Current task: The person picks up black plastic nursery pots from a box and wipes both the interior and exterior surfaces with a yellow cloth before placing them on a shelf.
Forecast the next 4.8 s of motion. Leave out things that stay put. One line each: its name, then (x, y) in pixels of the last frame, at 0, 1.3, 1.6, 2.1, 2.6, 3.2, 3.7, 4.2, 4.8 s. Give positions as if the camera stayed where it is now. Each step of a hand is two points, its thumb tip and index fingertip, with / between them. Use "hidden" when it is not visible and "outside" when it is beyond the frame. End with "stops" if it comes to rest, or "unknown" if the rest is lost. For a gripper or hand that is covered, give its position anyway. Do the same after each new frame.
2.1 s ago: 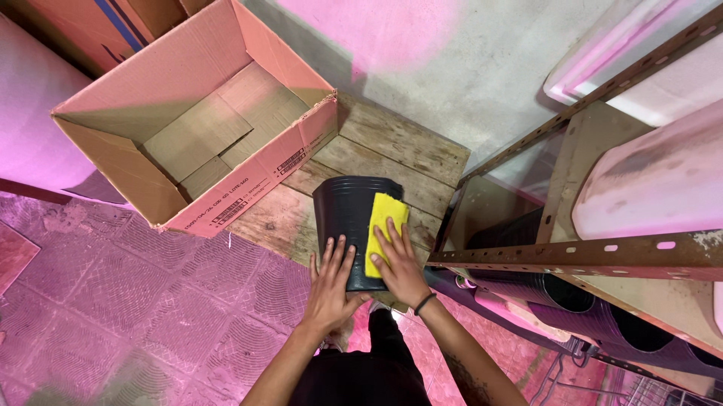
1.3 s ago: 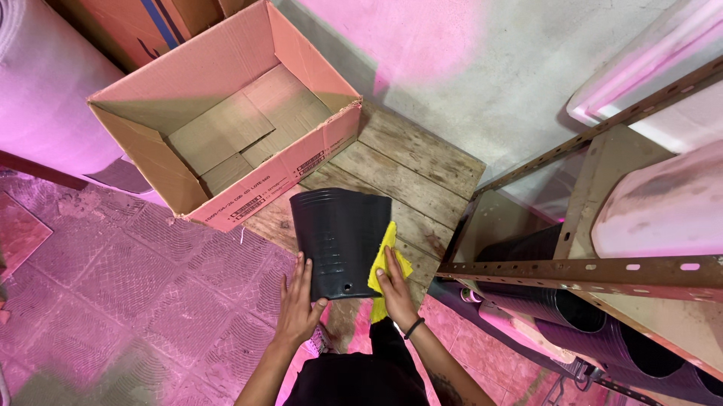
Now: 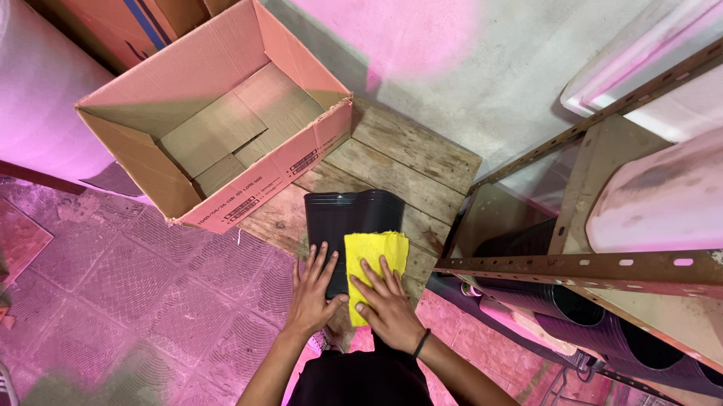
yellow cloth: (374, 271) (396, 253) (381, 270) (358, 274) (384, 256) (389, 263) (373, 267) (374, 250) (396, 270)
black plastic nursery pot: (350, 237) (364, 236) (358, 236) (332, 237) (351, 242) (367, 234) (346, 240) (328, 250) (376, 246)
left hand: (350, 297)/(337, 252) (384, 303)/(367, 247) (363, 306)/(351, 253) (327, 302)/(314, 259) (334, 312)/(326, 264) (379, 290)/(373, 245) (347, 294)/(336, 249) (313, 299)/(299, 261) (352, 286)/(348, 252)
right hand: (357, 306)/(350, 275) (375, 291)/(374, 255) (367, 315)/(354, 288) (345, 308)/(332, 283) (373, 287)/(371, 251) (370, 301)/(360, 274) (361, 298)/(347, 275) (362, 268)/(363, 240) (381, 298)/(384, 267)

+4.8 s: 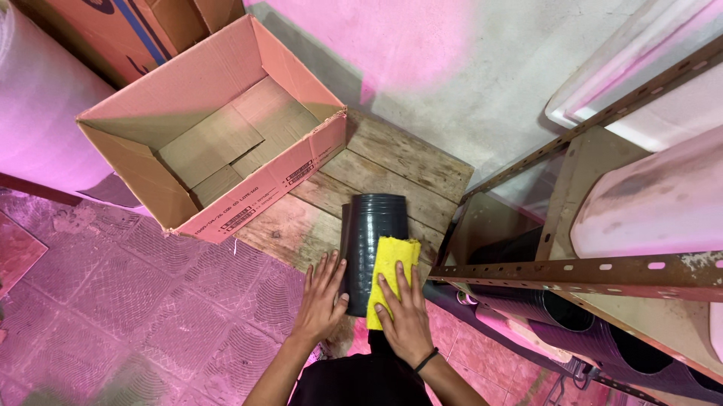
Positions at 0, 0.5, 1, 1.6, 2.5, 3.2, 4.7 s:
yellow cloth: (392, 276) (379, 243) (367, 292) (428, 369) outside outside outside
black plastic nursery pot: (372, 253) (337, 257) (321, 292) (398, 342) outside outside outside
left hand: (348, 293)/(345, 259) (346, 305)/(325, 263) (307, 340)/(280, 290) (341, 371)/(339, 322) outside outside/(682, 391) outside
right hand: (377, 305)/(380, 274) (369, 251)/(375, 230) (372, 276)/(363, 265) (437, 350)/(435, 318) outside outside outside

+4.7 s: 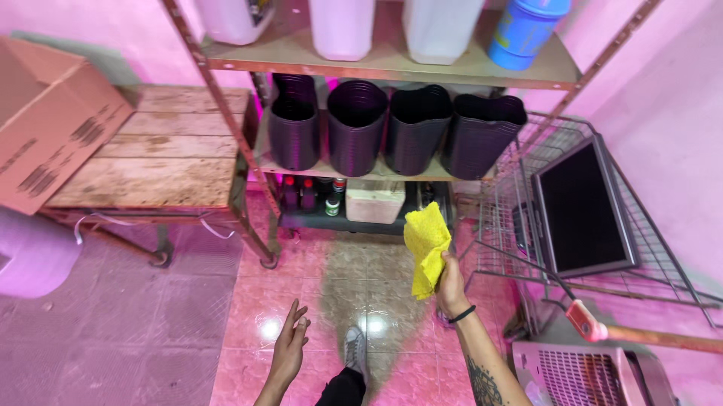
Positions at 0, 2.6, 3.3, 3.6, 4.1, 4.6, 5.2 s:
yellow cloth: (427, 246) (215, 181) stops
black plastic nursery pot: (294, 124) (294, 124) (294, 124) (294, 124) (301, 130) (303, 138) (209, 173)
left hand: (303, 319)/(297, 299) (138, 382)/(148, 376) (225, 235)/(236, 231) (264, 188)/(268, 177) (273, 136)/(270, 135) (280, 166)/(277, 156) (186, 218)/(184, 207)
right hand: (445, 252)/(436, 245) (228, 234)/(231, 214) (334, 201)/(341, 195) (342, 174)/(343, 166) (331, 139)/(332, 135) (339, 165)/(338, 154) (265, 193)/(268, 180)

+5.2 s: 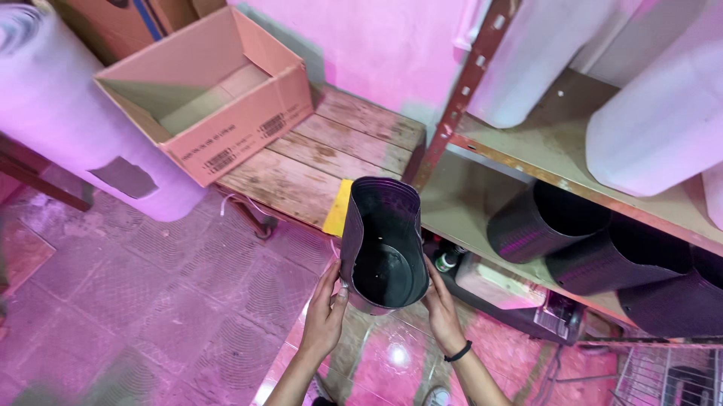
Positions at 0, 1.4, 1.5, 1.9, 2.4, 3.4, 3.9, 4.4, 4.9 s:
black plastic nursery pot: (383, 245) (226, 49) (230, 59) (235, 60) (232, 48) stops
black plastic nursery pot: (544, 223) (544, 223) (544, 223) (544, 223) (544, 223) (544, 223) (544, 223) (531, 216) (507, 232)
left hand: (345, 288)/(339, 261) (209, 82)/(211, 84) (214, 92)/(215, 93) (218, 89)/(217, 88) (183, 86)/(181, 73) (338, 253)/(346, 235) (461, 240)/(463, 224) (489, 218)/(485, 203) (454, 248)/(453, 232)
right hand: (426, 283)/(424, 257) (252, 39)/(255, 45) (258, 53)/(261, 58) (262, 56)/(263, 61) (272, 53)/(271, 50) (472, 275)/(469, 260) (555, 272)/(556, 260) (548, 238)/(551, 227) (524, 263)/(528, 247)

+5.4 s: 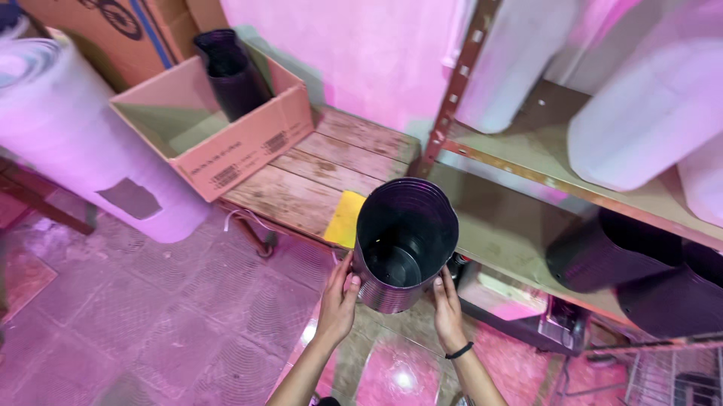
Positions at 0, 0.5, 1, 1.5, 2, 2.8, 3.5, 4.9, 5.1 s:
black plastic nursery pot: (404, 244) (258, 164) (165, 77) (162, 101) (186, 114) stops
black plastic nursery pot: (610, 254) (610, 254) (610, 254) (610, 254) (610, 254) (610, 254) (610, 254) (584, 255) (578, 258)
left hand: (357, 277)/(351, 252) (210, 221)/(206, 197) (123, 118)/(125, 112) (149, 125)/(142, 125) (166, 137)/(151, 128) (149, 202)/(146, 183) (339, 271)/(347, 252) (548, 249)/(544, 232) (534, 261)/(533, 243)
right hand: (439, 280)/(444, 263) (313, 189)/(316, 175) (222, 86)/(222, 78) (201, 97)/(199, 93) (225, 118)/(221, 113) (264, 159)/(261, 148) (477, 298)/(476, 279) (611, 279)/(615, 267) (602, 294)/(606, 282)

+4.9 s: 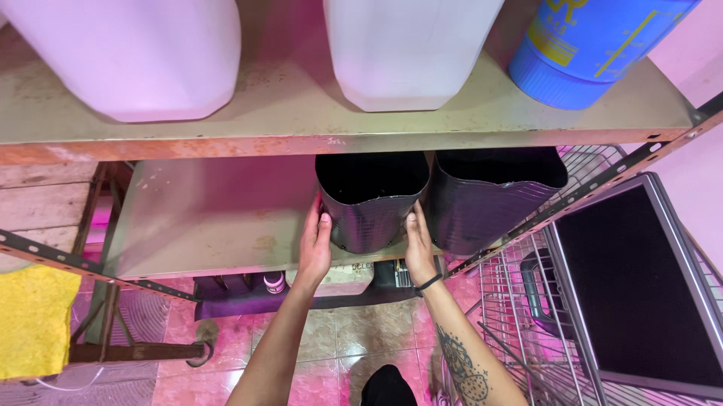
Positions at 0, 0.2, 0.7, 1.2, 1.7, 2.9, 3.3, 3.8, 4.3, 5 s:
black plastic nursery pot: (371, 201) (355, 213) (160, 350) outside outside outside outside outside hidden hidden
left hand: (325, 215)/(319, 192) (306, 243)/(304, 216) outside/(119, 349) outside outside outside outside outside outside (416, 223)/(410, 196)
right hand: (413, 213)/(417, 195) (404, 241)/(409, 220) (277, 365)/(295, 320) outside outside outside outside outside outside (528, 248)/(533, 230)

